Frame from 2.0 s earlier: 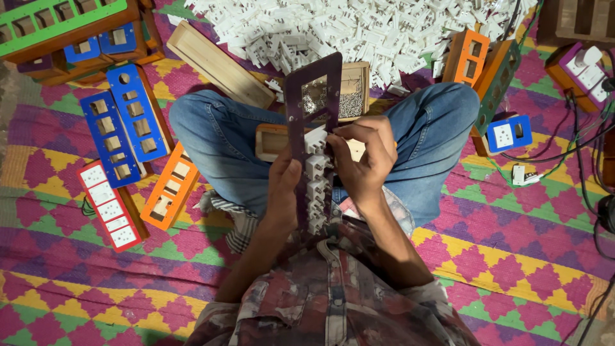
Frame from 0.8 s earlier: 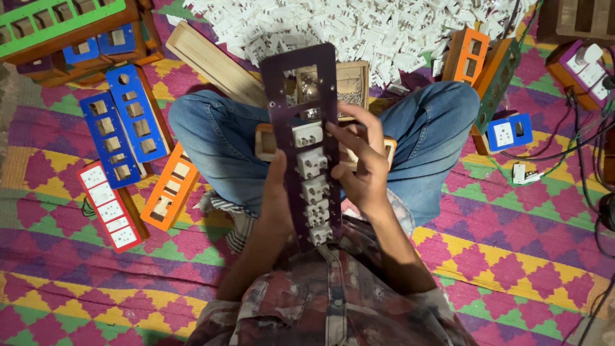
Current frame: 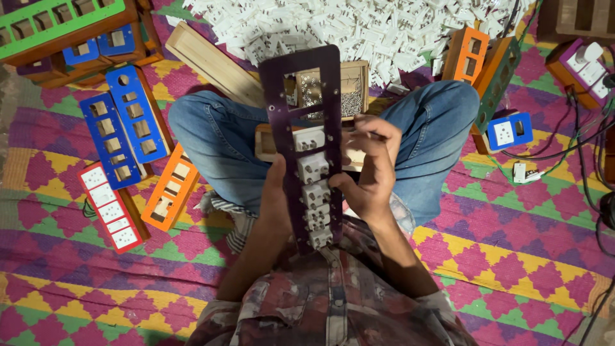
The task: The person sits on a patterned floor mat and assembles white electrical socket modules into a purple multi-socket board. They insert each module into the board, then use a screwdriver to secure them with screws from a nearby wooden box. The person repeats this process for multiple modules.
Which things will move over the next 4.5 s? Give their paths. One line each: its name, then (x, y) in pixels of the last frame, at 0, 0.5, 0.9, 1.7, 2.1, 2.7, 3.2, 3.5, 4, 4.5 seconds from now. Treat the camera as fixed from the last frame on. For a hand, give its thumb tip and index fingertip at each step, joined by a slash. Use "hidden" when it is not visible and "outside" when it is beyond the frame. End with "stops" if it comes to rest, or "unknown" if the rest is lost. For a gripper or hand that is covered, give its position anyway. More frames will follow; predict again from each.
purple multi-socket board: (308, 154) (312, 155) (315, 156) (306, 155) (272, 149) (276, 157) (275, 157) (276, 154) (277, 153) (290, 141)
left hand: (275, 152)/(324, 146) (279, 159)/(325, 144) (286, 166)/(325, 145) (284, 163)/(312, 141) (291, 163)/(268, 131) (302, 160)/(287, 130) (303, 160)/(290, 129) (305, 158)/(301, 133) (305, 161)/(301, 135) (323, 155)/(315, 127)
right hand: (320, 175)/(347, 145) (316, 182)/(353, 148) (317, 188)/(352, 144) (346, 163)/(350, 139) (376, 96)/(376, 90) (360, 98)/(359, 94) (357, 98)/(358, 94) (366, 91)/(371, 93) (347, 143)/(344, 135) (351, 170)/(355, 164)

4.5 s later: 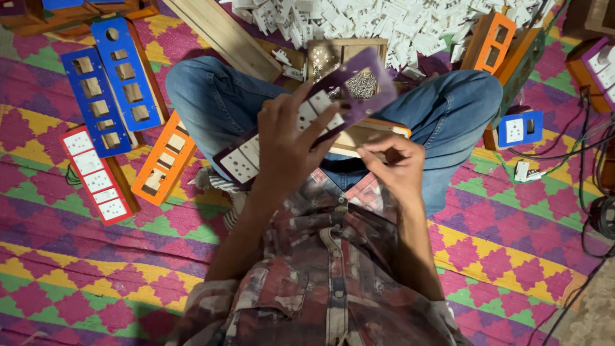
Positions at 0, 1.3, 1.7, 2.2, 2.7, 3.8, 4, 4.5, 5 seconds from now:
purple multi-socket board: (306, 119) (336, 123) (335, 125) (335, 126) (335, 130) (337, 151) (347, 161) (336, 180) (332, 169)
left hand: (339, 137)/(336, 105) (378, 137)/(396, 107) (372, 144)/(392, 109) (370, 148)/(387, 108) (369, 150)/(389, 104) (359, 169)/(370, 129) (349, 184)/(363, 143) (340, 200)/(351, 163) (337, 185)/(345, 145)
right hand: (363, 154)/(368, 149) (381, 135)/(394, 132) (379, 139)/(387, 136) (376, 146)/(381, 138) (373, 141)/(381, 146) (377, 161)/(367, 150) (367, 174)/(360, 163) (368, 174)/(364, 164) (376, 153)/(397, 137)

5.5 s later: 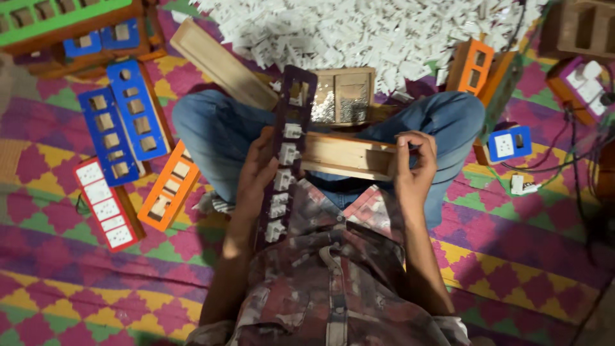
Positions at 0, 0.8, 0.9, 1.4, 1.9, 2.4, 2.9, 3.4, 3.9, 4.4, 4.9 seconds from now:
purple multi-socket board: (286, 159) (313, 159) (313, 158) (306, 159) (265, 156) (259, 157) (268, 159) (289, 149) (287, 144) (280, 144) (266, 155)
left hand: (276, 162)/(272, 132) (311, 168)/(308, 138) (314, 169)/(309, 138) (305, 165)/(300, 134) (259, 159)/(249, 132) (256, 160)/(247, 133) (265, 163)/(256, 133) (292, 159)/(282, 124) (287, 157)/(278, 126) (282, 155)/(270, 121) (267, 165)/(255, 134)
right hand: (401, 138)/(402, 141) (324, 142)/(326, 131) (324, 141)/(327, 132) (336, 133)/(333, 127) (328, 108)/(323, 100) (322, 102)/(315, 98) (318, 97)/(319, 91) (335, 117)/(341, 103) (352, 117)/(363, 102) (336, 101)/(337, 90) (316, 106)/(316, 97)

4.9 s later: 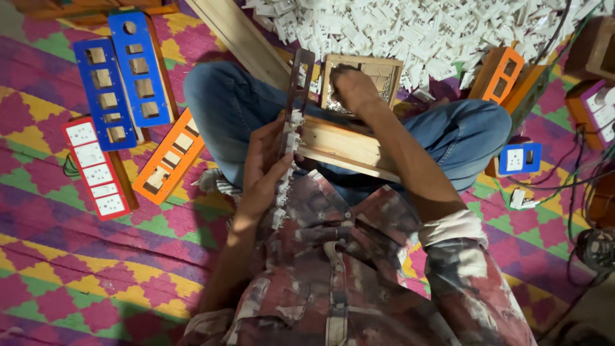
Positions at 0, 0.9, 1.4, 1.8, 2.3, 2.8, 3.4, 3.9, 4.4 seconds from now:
purple multi-socket board: (290, 144) (310, 142) (331, 143) (334, 145) (335, 145) (333, 146) (335, 148) (342, 148) (341, 149)
left hand: (291, 155)/(282, 120) (309, 156)/(303, 118) (331, 159)/(328, 117) (334, 162)/(335, 122) (335, 164)/(338, 127) (334, 164)/(335, 127) (336, 166)/(338, 129) stops
right hand: (337, 96)/(338, 86) (352, 85)/(351, 79) (355, 129)/(359, 126) (361, 131)/(363, 127) (360, 133)/(362, 128) (351, 136)/(362, 129) (353, 136)/(363, 128) stops

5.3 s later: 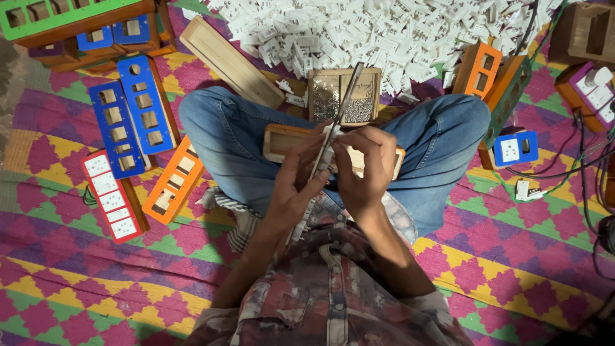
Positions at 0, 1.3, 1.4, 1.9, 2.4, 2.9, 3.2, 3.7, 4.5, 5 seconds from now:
purple multi-socket board: (325, 154) (322, 155) (322, 155) (322, 156) (323, 157) (327, 156) (327, 156) (327, 158) (326, 161) (332, 166)
right hand: (336, 143)/(347, 138) (335, 143)/(344, 136) (334, 143)/(344, 137) (335, 145)/(342, 137) (333, 142)/(344, 137) (351, 135)/(354, 120) (340, 141)/(348, 128) (339, 138)/(349, 135) (339, 137)/(352, 134) (345, 147)/(352, 139)

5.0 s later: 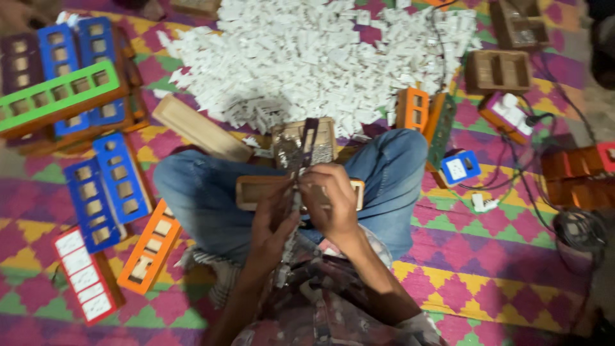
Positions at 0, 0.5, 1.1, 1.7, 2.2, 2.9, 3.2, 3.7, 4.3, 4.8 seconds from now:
right hand: (304, 186)/(307, 178) (308, 184)/(318, 175) (303, 182)/(313, 173) (307, 185)/(317, 176) (306, 189)/(314, 178) (307, 185)/(314, 178) (308, 196)/(314, 180) (309, 204)/(313, 180) (309, 211)/(311, 185) (313, 201)/(317, 182)

